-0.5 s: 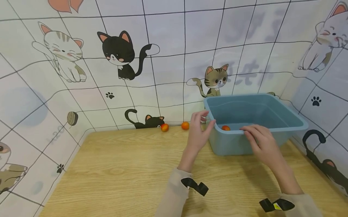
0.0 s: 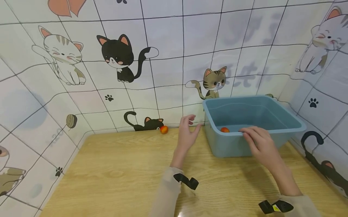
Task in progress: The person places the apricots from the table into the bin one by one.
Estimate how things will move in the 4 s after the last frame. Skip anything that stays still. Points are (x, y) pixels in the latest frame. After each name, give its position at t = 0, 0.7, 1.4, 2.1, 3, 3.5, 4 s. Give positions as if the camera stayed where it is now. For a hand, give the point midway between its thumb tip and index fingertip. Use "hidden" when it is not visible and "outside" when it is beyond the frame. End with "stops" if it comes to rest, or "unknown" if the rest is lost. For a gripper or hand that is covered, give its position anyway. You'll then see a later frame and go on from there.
orange-red apricot: (185, 127) (185, 127) (185, 128) (186, 129) (186, 131) (186, 126) (192, 119)
left hand: (200, 120) (190, 124) (190, 126) (190, 129) (190, 130) (192, 125) (197, 118)

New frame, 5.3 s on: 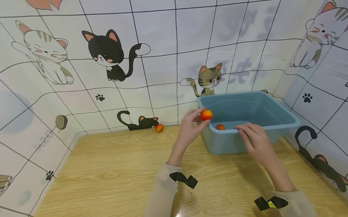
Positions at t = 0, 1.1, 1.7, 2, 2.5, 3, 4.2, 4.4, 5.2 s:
left hand: (210, 115) (216, 117) (210, 117) (204, 115) (193, 114) (181, 115) (163, 124) (162, 125) (164, 130)

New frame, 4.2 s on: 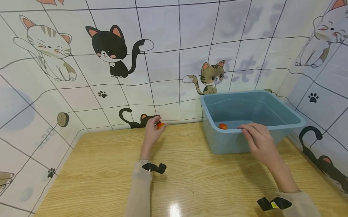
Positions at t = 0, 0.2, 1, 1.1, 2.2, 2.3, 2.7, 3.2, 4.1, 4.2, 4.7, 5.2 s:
orange-red apricot: (160, 125) (161, 126) (163, 129) (163, 129) (164, 123) (165, 123) (167, 119) (172, 114) (198, 117) (202, 118) (214, 121) (220, 120)
left hand: (165, 122) (164, 124) (166, 129) (165, 129) (168, 123) (168, 123) (170, 118) (176, 114) (202, 117) (206, 118) (217, 121) (224, 119)

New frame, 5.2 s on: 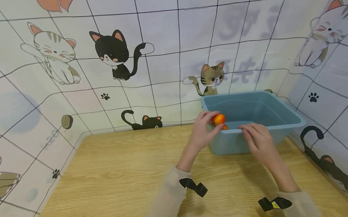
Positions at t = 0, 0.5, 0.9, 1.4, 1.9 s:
left hand: (223, 120) (229, 120) (226, 120) (219, 121) (210, 126)

